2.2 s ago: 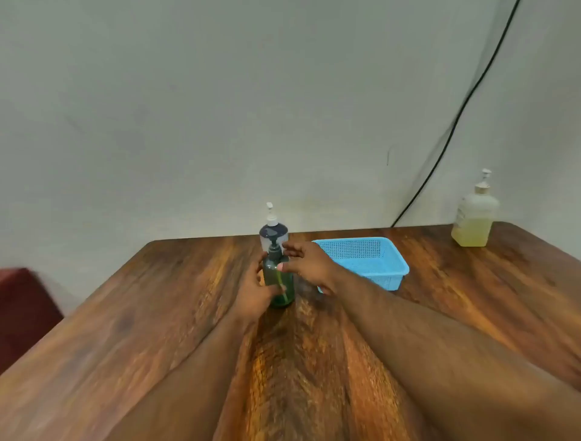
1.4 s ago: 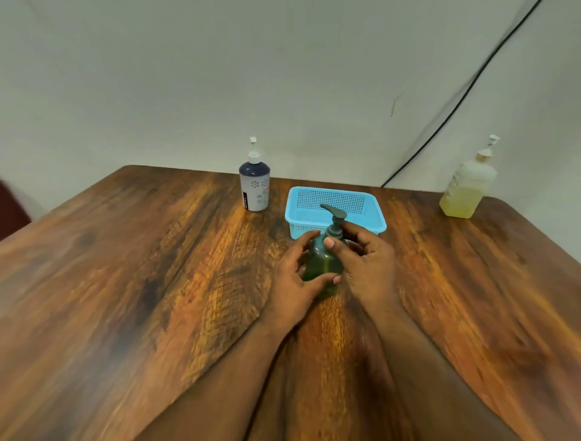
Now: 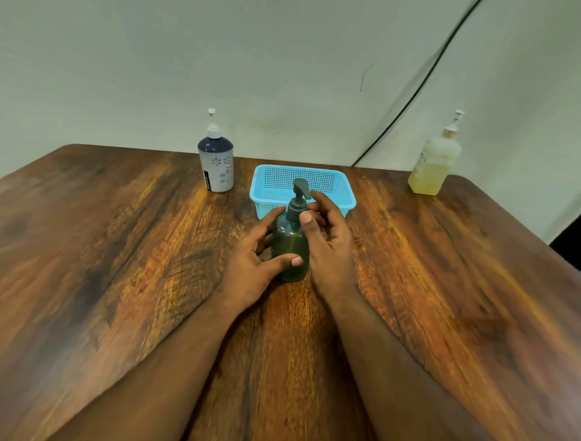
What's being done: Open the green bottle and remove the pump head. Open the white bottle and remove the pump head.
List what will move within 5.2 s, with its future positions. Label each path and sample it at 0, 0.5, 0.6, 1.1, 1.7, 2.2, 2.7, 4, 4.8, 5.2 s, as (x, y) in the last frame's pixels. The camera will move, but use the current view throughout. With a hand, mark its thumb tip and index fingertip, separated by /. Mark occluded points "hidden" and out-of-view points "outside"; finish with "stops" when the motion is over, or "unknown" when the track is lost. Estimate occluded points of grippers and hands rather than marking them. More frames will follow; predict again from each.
green translucent bottle: (290, 246) (290, 244) (289, 244) (284, 243) (292, 246) (293, 245) (260, 247) (254, 239) stops
dark green pump head with yellow tube: (297, 202) (299, 201) (298, 200) (287, 195) (310, 171) (353, 167) (301, 282) (307, 280) stops
left hand: (299, 263)/(284, 210) (296, 261)/(282, 209) (297, 260)/(281, 209) (288, 259)/(274, 209) (298, 262)/(280, 207) (303, 260)/(281, 204) (268, 261)/(250, 207) (248, 202)/(229, 174) (409, 250)/(404, 210) (400, 242)/(400, 213)
right hand: (307, 210)/(309, 191) (297, 213)/(304, 192) (295, 213)/(301, 195) (283, 211)/(289, 184) (305, 181)/(310, 153) (350, 185)/(360, 150) (311, 293)/(291, 280) (343, 272)/(324, 249) (458, 222)/(450, 221) (420, 180)/(445, 171)

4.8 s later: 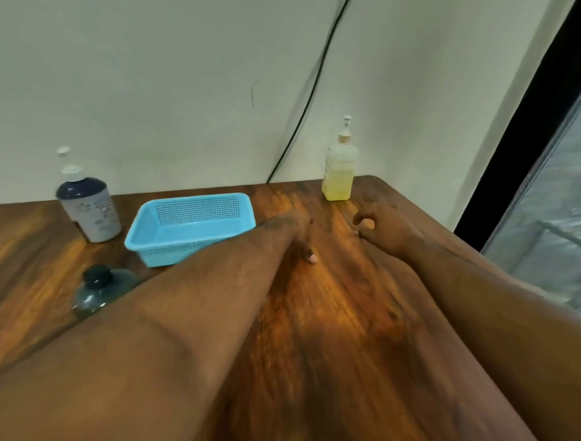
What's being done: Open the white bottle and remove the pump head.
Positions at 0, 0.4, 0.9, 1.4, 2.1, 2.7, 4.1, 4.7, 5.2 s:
white bottle of yellow liquid: (340, 171) (340, 171) (338, 175) (300, 275) (262, 308) (268, 303) stops
white pump head with tube: (345, 134) (345, 134) (346, 138) (303, 207) (262, 242) (266, 233) stops
left hand: (319, 266)/(312, 223) (313, 258)/(314, 226) (316, 255)/(314, 224) (271, 231)/(286, 205) (277, 251)/(274, 229) (278, 237)/(269, 215) (300, 248)/(261, 217) (302, 249)/(279, 232) (299, 250)/(265, 228)
right hand: (361, 228)/(355, 227) (325, 188)/(349, 176) (325, 182)/(348, 168) (309, 298)/(314, 254) (253, 317)/(276, 265) (256, 310)/(281, 258) (257, 315)/(282, 257) stops

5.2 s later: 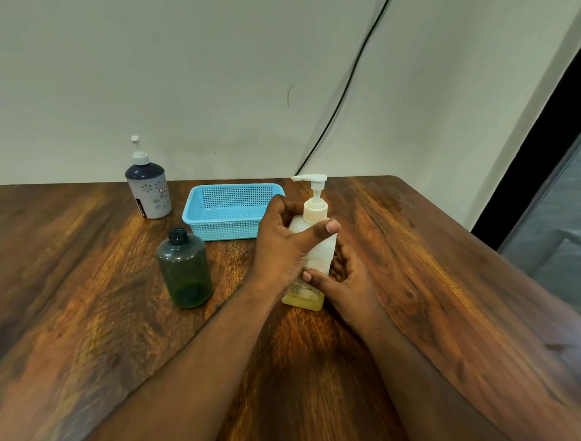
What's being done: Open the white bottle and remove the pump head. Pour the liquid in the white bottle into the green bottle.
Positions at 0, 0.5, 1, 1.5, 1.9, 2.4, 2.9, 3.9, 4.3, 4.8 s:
white bottle of yellow liquid: (313, 261) (312, 261) (312, 260) (310, 259) (309, 260) (308, 260) (334, 251) (347, 248) (323, 235) (240, 233)
white pump head with tube: (315, 208) (317, 207) (316, 207) (307, 167) (282, 121) (272, 148) (268, 227) (305, 295) stops
left hand: (337, 224)/(310, 205) (341, 225)/(318, 204) (339, 227)/(306, 185) (328, 170)/(318, 173) (305, 119)/(294, 120) (297, 148)/(276, 132) (283, 241)/(275, 210) (276, 279)/(310, 268) (163, 251)/(141, 223) (167, 256)/(169, 226)
right hand: (303, 275)/(320, 232) (302, 276)/(321, 230) (304, 275)/(319, 236) (301, 277)/(323, 232) (303, 277)/(325, 232) (302, 277)/(322, 234) (329, 259)/(348, 231) (341, 253)/(363, 230) (315, 245)/(337, 216) (236, 248)/(244, 189)

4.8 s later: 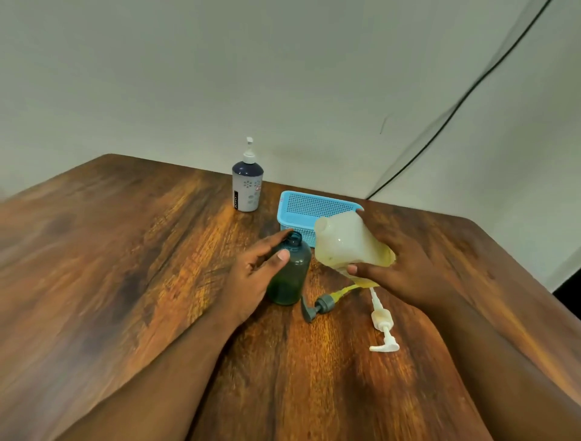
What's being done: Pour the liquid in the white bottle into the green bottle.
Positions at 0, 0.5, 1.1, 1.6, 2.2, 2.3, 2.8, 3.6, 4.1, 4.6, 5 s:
white bottle of yellow liquid: (352, 247) (346, 240) stops
right hand: (349, 261)/(362, 208) (344, 250)/(351, 202) (346, 246)/(343, 200) (342, 245)/(341, 196) (346, 241)/(339, 193) (345, 241)/(338, 193) (348, 240)/(341, 190) (349, 243)/(340, 195) stops

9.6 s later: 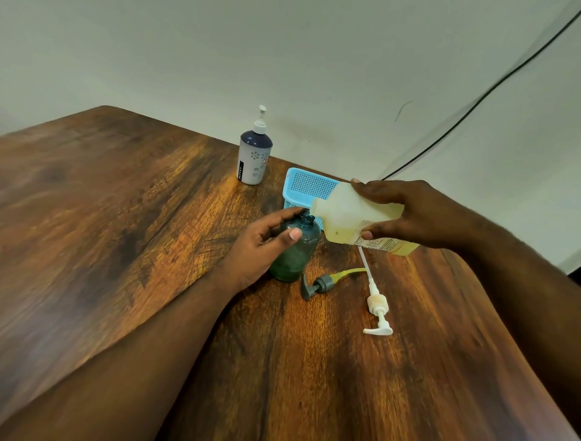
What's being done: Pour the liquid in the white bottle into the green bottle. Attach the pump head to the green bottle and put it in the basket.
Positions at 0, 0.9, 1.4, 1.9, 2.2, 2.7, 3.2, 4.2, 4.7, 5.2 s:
dark green pump head with yellow tube: (324, 283) (324, 283) (324, 283) (324, 283) (324, 283) (324, 283) (324, 283) (324, 283) (323, 280) (393, 179)
white bottle of yellow liquid: (361, 216) (363, 216) (363, 216) (362, 217) (359, 228) (380, 235) (415, 245) (430, 259) stops
left hand: (297, 230)/(301, 205) (297, 231)/(302, 206) (297, 231)/(302, 207) (297, 230)/(302, 206) (298, 231)/(302, 207) (299, 230)/(304, 205) (300, 230)/(306, 207) (300, 235)/(303, 207) (300, 249)/(301, 208) (300, 252)/(300, 206)
right hand: (363, 228)/(350, 177) (363, 226)/(351, 174) (360, 226)/(352, 174) (360, 226)/(351, 175) (360, 235)/(361, 184) (377, 245)/(388, 208) (409, 247)/(447, 227) (354, 295)/(350, 277) (331, 282)/(322, 262) (382, 194)/(404, 158)

